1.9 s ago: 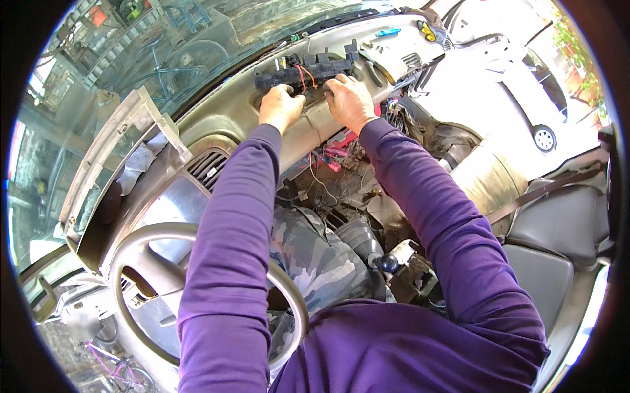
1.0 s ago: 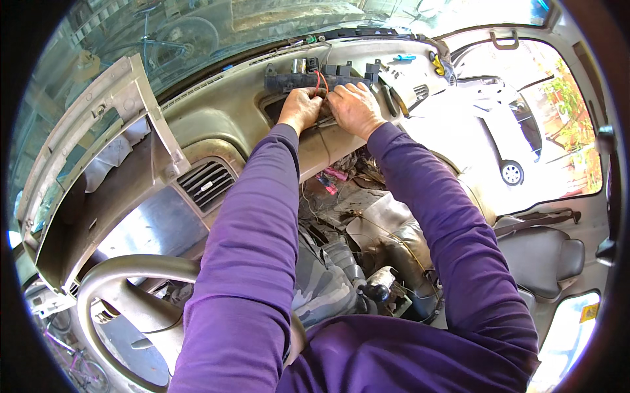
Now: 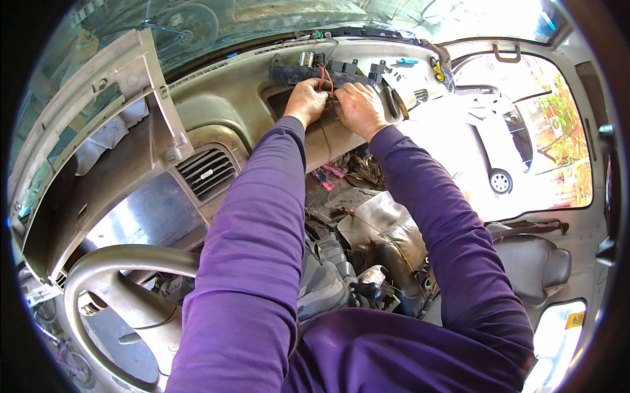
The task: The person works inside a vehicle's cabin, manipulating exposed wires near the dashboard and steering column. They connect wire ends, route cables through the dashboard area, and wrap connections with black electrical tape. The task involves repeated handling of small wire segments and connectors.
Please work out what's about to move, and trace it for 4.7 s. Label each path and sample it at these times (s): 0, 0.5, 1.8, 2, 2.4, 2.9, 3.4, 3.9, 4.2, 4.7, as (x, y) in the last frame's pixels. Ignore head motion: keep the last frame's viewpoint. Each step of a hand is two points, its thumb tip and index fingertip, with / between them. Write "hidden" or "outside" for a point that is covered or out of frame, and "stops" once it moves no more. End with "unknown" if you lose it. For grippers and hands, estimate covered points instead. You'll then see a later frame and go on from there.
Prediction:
thin dark wire: (328, 143) (328, 141) (325, 145) (326, 143) (326, 141) (323, 142) (317, 140) (311, 137) (307, 136) (325, 143)
left hand: (327, 94)/(330, 92) (326, 91)/(331, 90) (324, 96)/(328, 97) (326, 94)/(330, 93) (327, 94)/(331, 93) (323, 94)/(326, 90) (330, 97)/(324, 93) (315, 86)/(312, 86) (300, 92)/(307, 88) (322, 96)/(331, 93)
right hand: (339, 103)/(340, 100) (332, 97)/(334, 97) (331, 92)/(330, 100) (338, 100)/(339, 98) (338, 99)/(337, 96) (334, 88)/(333, 100) (447, 228)/(446, 226) (422, 249)/(425, 243) (363, 158)/(365, 148) (336, 103)/(335, 101)

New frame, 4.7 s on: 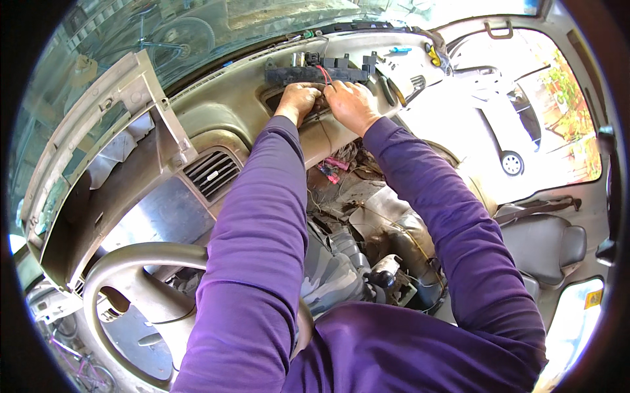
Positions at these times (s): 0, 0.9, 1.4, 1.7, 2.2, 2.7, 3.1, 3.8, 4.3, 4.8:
red wire loop: (324, 75) (326, 71) (327, 73) (328, 73) (323, 73) (328, 73) (325, 73) (325, 72) (320, 78) (297, 67)
thin dark wire: (327, 138) (331, 135) (332, 136) (334, 136) (329, 134) (334, 135) (331, 136) (332, 136) (318, 134) (287, 127)
left hand: (319, 92)/(328, 88) (324, 85)/(327, 85) (327, 86)/(328, 87) (324, 85)/(327, 86) (324, 87)/(328, 88) (325, 86)/(327, 86) (325, 86)/(327, 87) (323, 87)/(327, 87) (325, 99)/(323, 90) (297, 77)/(295, 77)
right hand: (333, 98)/(332, 95) (332, 88)/(329, 95) (338, 97)/(336, 93) (330, 96)/(335, 97) (335, 94)/(336, 90) (334, 98)/(336, 95) (331, 93)/(328, 96) (326, 98)/(331, 95) (410, 142)/(409, 138) (445, 268)/(446, 265)

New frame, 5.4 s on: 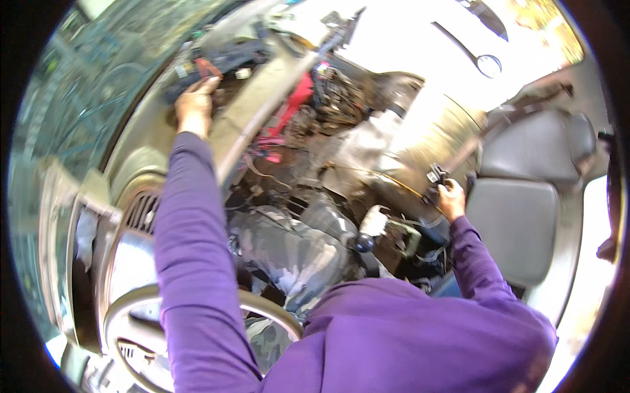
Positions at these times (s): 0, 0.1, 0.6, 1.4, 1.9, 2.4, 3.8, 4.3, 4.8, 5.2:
black electrical tape roll: (443, 182) (426, 153) (258, 80) (259, 90) (239, 61) (223, 70) (227, 83) (228, 80) (212, 81) (206, 86)
red wire loop: (206, 68) (201, 72) (212, 73) (205, 75) (216, 71) (213, 62) (217, 69) (216, 64) (218, 62) (213, 69)
thin dark wire: (232, 128) (235, 128) (240, 122) (247, 120) (252, 119) (258, 117) (256, 122) (255, 121) (252, 120) (245, 123)
left hand: (214, 80)/(211, 78) (214, 79)/(211, 79) (213, 86)/(204, 87) (242, 86)/(236, 85) (205, 94)/(201, 88) (215, 81)/(219, 82) (217, 82)/(219, 83) (222, 87)/(226, 76) (217, 79)/(218, 75) (212, 87)/(215, 79)
right hand: (435, 185)/(439, 179) (423, 164)/(425, 157) (264, 97)/(268, 86) (260, 95)/(265, 86) (236, 68)/(241, 65) (223, 72)/(230, 60) (228, 94)/(232, 85) (224, 87)/(228, 76) (228, 77)/(222, 74) (227, 77)/(221, 73)

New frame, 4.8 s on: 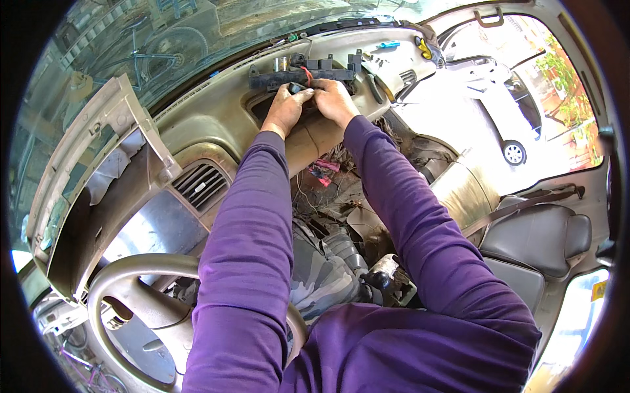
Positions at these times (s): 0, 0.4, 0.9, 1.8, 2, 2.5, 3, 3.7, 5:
black electrical tape roll: (296, 88) (289, 90) (305, 95) (313, 95) (316, 99) (433, 191) (460, 272) (443, 268) (433, 268)
thin dark wire: (312, 139) (305, 139) (313, 143) (314, 139) (314, 139) (305, 138) (258, 131) (258, 126) hidden
left hand: (302, 89)/(302, 86) (295, 94)/(299, 88) (320, 107)/(297, 87) (303, 89)/(302, 92) (305, 88)/(306, 91) (305, 94)/(297, 97) (269, 80)/(265, 80) (261, 85)/(247, 76) (243, 87)/(233, 87)
right hand: (311, 92)/(304, 86) (310, 92)/(304, 85) (309, 97)/(309, 90) (306, 104)/(313, 99) (307, 111)/(314, 105) (426, 194)/(426, 189) (453, 269)/(457, 273) (437, 266)/(446, 264) (429, 270)/(432, 267)

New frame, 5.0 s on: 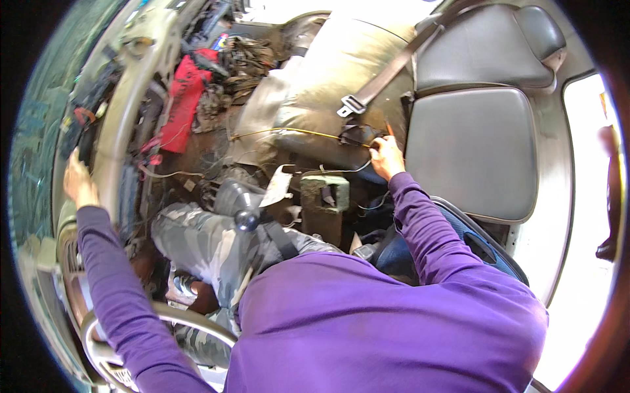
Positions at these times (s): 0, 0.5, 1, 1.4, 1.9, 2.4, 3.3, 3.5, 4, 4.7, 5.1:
black electrical tape roll: (376, 145) (220, 129) (194, 297) (207, 298) (206, 313) (209, 311) (226, 313) (226, 311) (234, 286) (233, 287) (228, 281)
left hand: (74, 148)/(75, 150) (165, 305)/(151, 289) (188, 314)/(193, 299) (201, 317)/(193, 307) (222, 322)/(194, 319) (213, 325)/(206, 318) (211, 329)/(191, 322) (219, 328)/(200, 318) (211, 328)/(203, 320) (215, 324)/(207, 313) (210, 323)/(206, 318)
right hand: (372, 150)/(376, 145) (242, 151)/(239, 144) (196, 303)/(184, 298) (224, 302)/(212, 289) (229, 304)/(211, 304) (232, 306)/(216, 310) (246, 311)/(221, 309) (240, 310)/(219, 313) (252, 277)/(235, 286) (248, 281)/(231, 286) (247, 277)/(227, 280)

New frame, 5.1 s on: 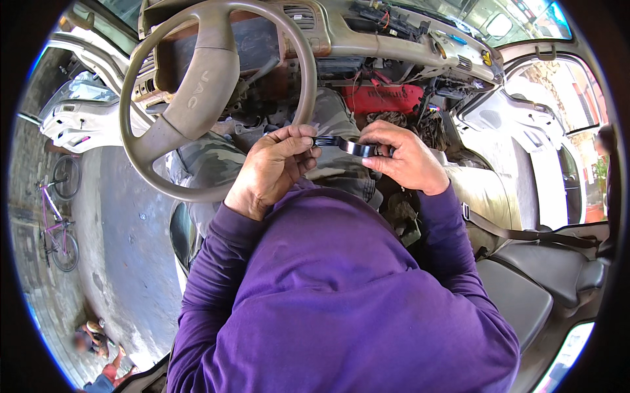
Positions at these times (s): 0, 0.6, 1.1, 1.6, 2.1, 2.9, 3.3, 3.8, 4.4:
black electrical tape roll: (359, 147) (333, 143) (332, 140) (322, 126) (326, 128) (329, 129) (324, 127) (341, 147) (364, 138)
left hand: (305, 138)/(310, 133) (322, 138)/(324, 135) (321, 135)/(321, 130) (306, 127)/(305, 124) (308, 130)/(309, 124) (314, 132)/(312, 127) (307, 129)/(307, 127) (312, 149)/(312, 142) (320, 145)/(321, 139)
right hand: (369, 163)/(362, 146) (335, 164)/(340, 155) (335, 154)/(340, 152) (400, 139)/(403, 136) (329, 148)/(332, 140) (330, 148)/(335, 145) (426, 134)/(429, 126) (346, 161)/(336, 136) (369, 149)/(372, 136)

